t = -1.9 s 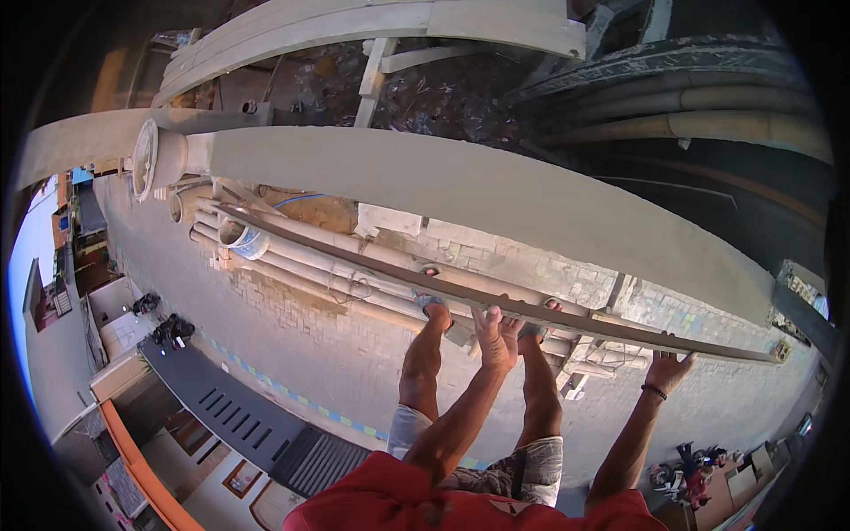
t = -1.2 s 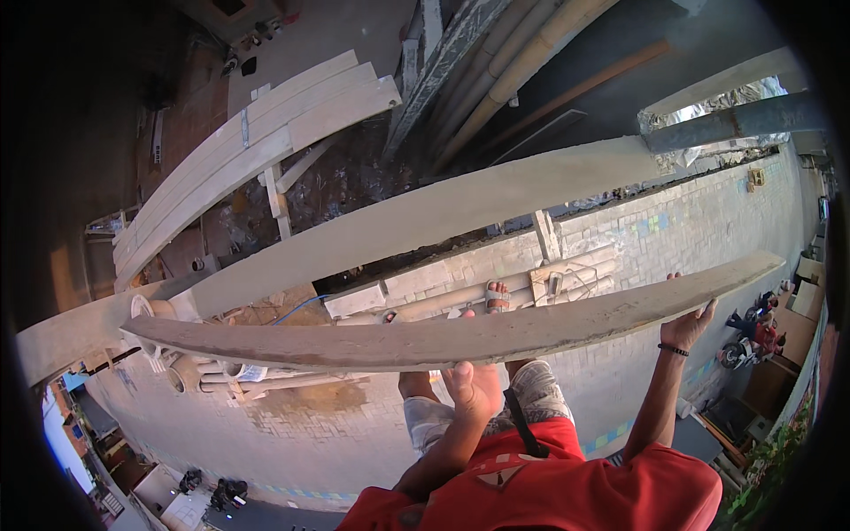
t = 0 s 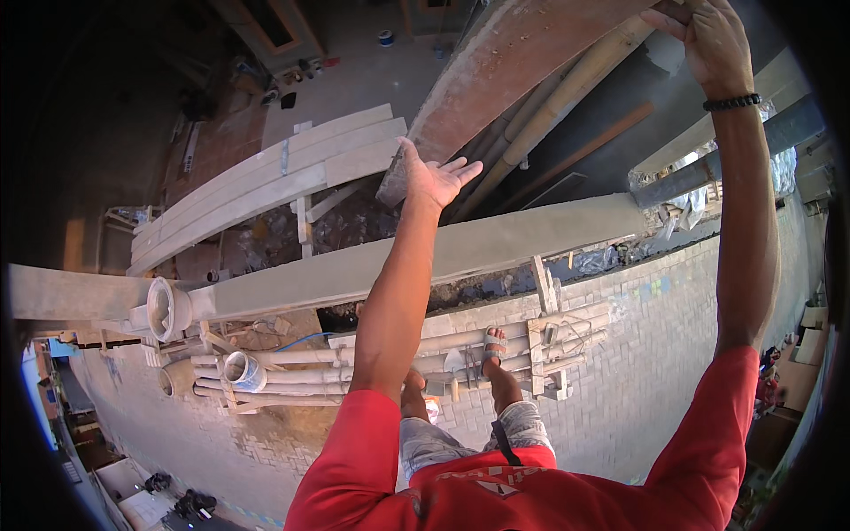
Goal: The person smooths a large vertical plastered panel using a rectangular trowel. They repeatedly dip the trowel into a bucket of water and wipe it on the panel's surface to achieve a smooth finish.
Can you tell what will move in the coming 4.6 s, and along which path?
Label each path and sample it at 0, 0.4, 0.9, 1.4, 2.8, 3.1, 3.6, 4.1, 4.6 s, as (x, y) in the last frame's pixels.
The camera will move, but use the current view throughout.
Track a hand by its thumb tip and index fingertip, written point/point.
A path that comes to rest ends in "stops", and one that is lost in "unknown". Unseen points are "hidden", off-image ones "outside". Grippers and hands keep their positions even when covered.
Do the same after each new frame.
long wooden board: (518, 60) (550, 85) (577, 144) (558, 182) (559, 193) stops
left hand: (395, 139)/(437, 162) (365, 375)/(360, 380) (373, 478)/(370, 477) (369, 465)/(360, 467) (391, 476)/(392, 482) (297, 408)/(291, 412) (195, 325)/(199, 328) (169, 328)/(179, 332) (180, 345)/(190, 349)
right hand: outside (577, 71)/(581, 71) (571, 152)/(577, 156) (595, 155)/(617, 161) (583, 305)/(584, 304) (532, 310)/(529, 304) (467, 338)/(466, 329) (469, 359)/(470, 354) (443, 354)/(445, 348)

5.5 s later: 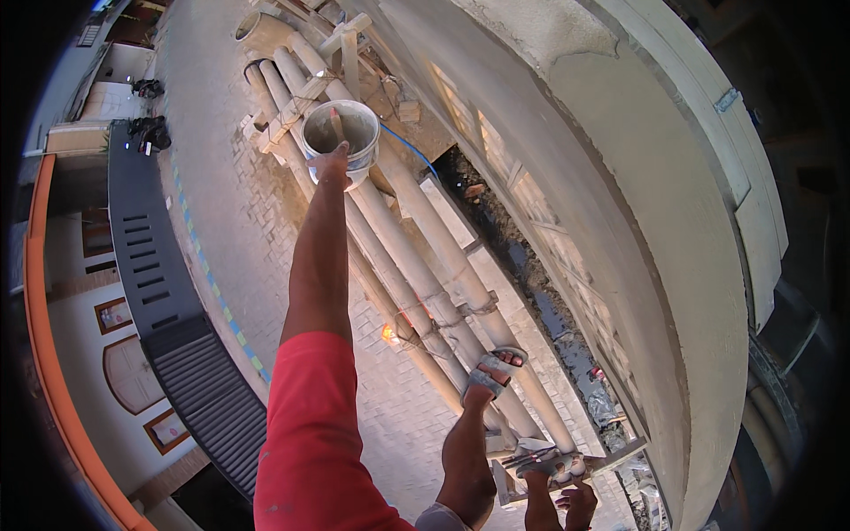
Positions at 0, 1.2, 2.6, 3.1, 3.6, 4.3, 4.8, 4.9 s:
white and blue water bucket: (340, 139) (525, 406) (564, 475) (579, 528) outside (552, 513) (566, 509) (566, 511)
wide pale pink bucket: outside outside hidden outside outside (605, 493) (608, 475) (605, 476)
rectangular trowel: outside outside outside outside (602, 527) (612, 464) (614, 448) (612, 451)
paintbrush: (337, 127) (536, 405) (575, 498) outside outside (540, 519) (555, 518) (555, 520)
left hand: (346, 140)/(309, 165) (486, 419)/(490, 383) (155, 105)/(197, 54) outside outside/(585, 524) (599, 482)/(603, 464) (606, 451)/(608, 445) (607, 451)/(609, 445)
right hand: (574, 485)/(573, 480) (556, 445)/(581, 421) (558, 515)/(568, 498) outside outside (537, 519)/(537, 513) (552, 516)/(553, 510) (554, 518)/(552, 512)

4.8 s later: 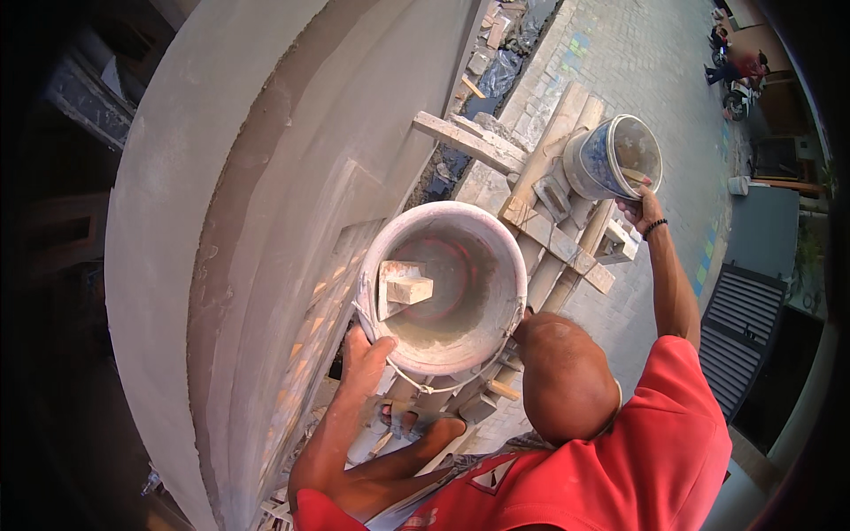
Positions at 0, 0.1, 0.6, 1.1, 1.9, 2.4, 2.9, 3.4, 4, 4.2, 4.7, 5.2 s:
wide pale pink bucket: (442, 288) (450, 285) (457, 299) (530, 308) (578, 288) (558, 308) (569, 316) (598, 311) stops
rectangular trowel: (402, 288) (412, 278) (430, 252) (502, 257) (675, 211) (667, 244) (684, 211) (648, 163) (614, 152) (617, 150) (623, 157) (658, 155)
left hand: (392, 339)/(394, 319) (396, 328)/(401, 303) (421, 306)/(424, 289) (486, 300)/(479, 277) (539, 288)/(534, 267) (547, 298)/(515, 263) (535, 299)/(525, 273) (504, 293)/(479, 260) (475, 289)/(461, 266) (462, 296)/(449, 267) (349, 328)/(353, 306) (280, 321)/(284, 299)
right hand: (634, 187)/(623, 187) (636, 185)/(625, 190) (591, 234)/(592, 207) (522, 245)/(508, 244) (694, 226)/(684, 207) (678, 261)/(671, 248) (692, 223)/(683, 214) (656, 152)/(658, 148) (614, 142)/(618, 141) (618, 145)/(622, 144) (633, 145)/(630, 143) (678, 162)/(669, 151)

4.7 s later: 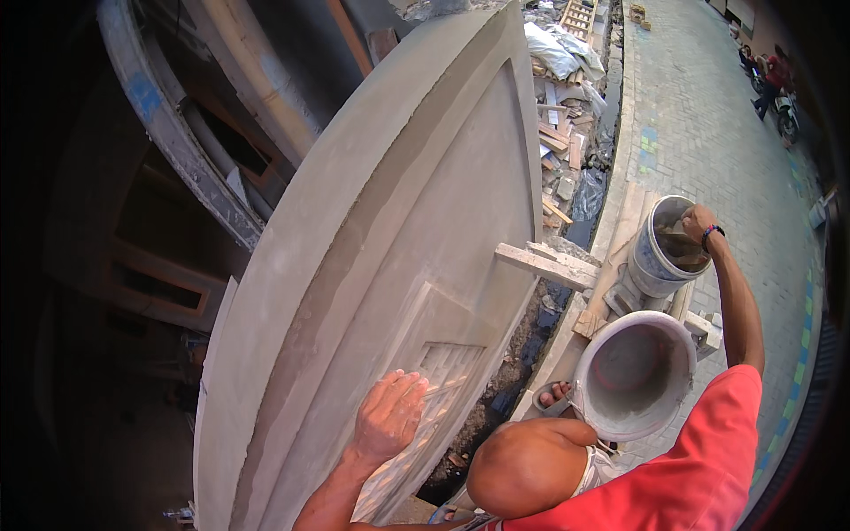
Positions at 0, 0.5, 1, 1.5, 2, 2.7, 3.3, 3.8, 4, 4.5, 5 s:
rectangular trowel: (680, 239) (698, 219) (669, 239) (633, 126) (510, 32) (511, 92) (516, 67) (498, 49) (501, 115) (512, 91) (560, 47)
left hand: (419, 403)/(423, 383) (362, 387)/(369, 368) (360, 388)/(372, 368) (371, 388)/(379, 372) (371, 397)/(379, 377) (374, 399)/(380, 378) stops
right hand: (687, 223)/(685, 222) (720, 217)/(711, 210) (672, 231)/(677, 229) (638, 145)/(643, 115) (514, 39)/(523, 16) (518, 97)/(523, 71) (515, 70)/(523, 44) (501, 56)/(510, 31) (508, 113)/(513, 83) (514, 101)/(520, 72) (573, 48)/(565, 17)

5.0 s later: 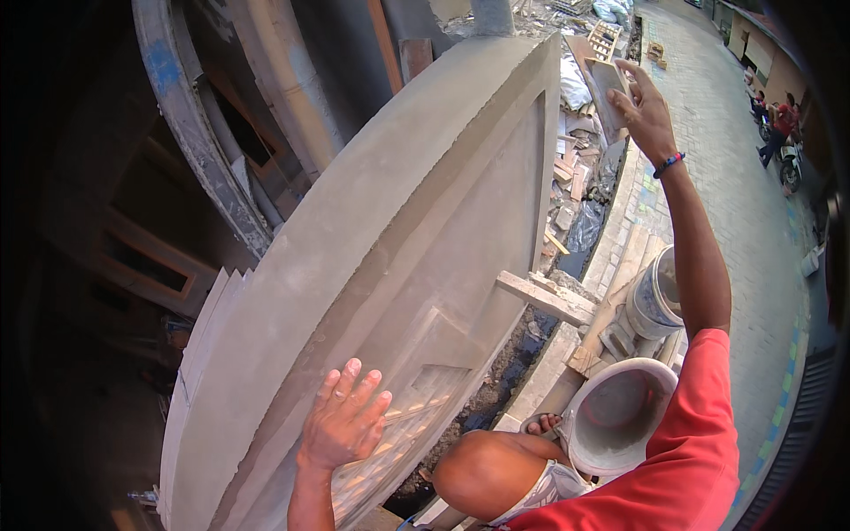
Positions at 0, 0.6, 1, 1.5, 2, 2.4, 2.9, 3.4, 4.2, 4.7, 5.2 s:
rectangular trowel: (602, 86) (545, 65) (588, 36) (542, 103) (546, 128) (536, 138) (561, 121) (572, 89) (599, 119) (577, 46) (580, 33)
right hand: (614, 89)/(611, 57) (554, 53)/(536, 36) (591, 32)/(598, 11) (544, 115)/(555, 85) (551, 127)/(558, 100) (545, 148)/(545, 119) (560, 126)/(571, 99) (574, 91)/(583, 70) (602, 125)/(604, 95) (581, 32)/(567, 17) (581, 17)/(572, 1)

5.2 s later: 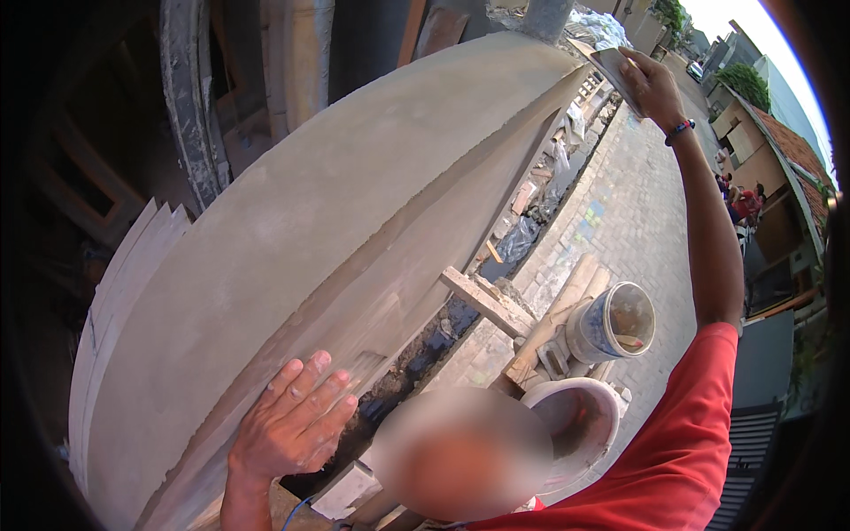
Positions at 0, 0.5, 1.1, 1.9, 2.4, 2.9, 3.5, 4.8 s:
rectangular trowel: (611, 74) (574, 100) (564, 91) (549, 105) (533, 153) (538, 150) (576, 139) (571, 98)
right hand: (622, 62)/(617, 46) (599, 83)/(590, 61) (567, 102)/(583, 85) (557, 120)/(571, 97) (543, 149)/(557, 126) (546, 148)/(556, 127) (577, 142)/(589, 126) (590, 81)/(578, 60)

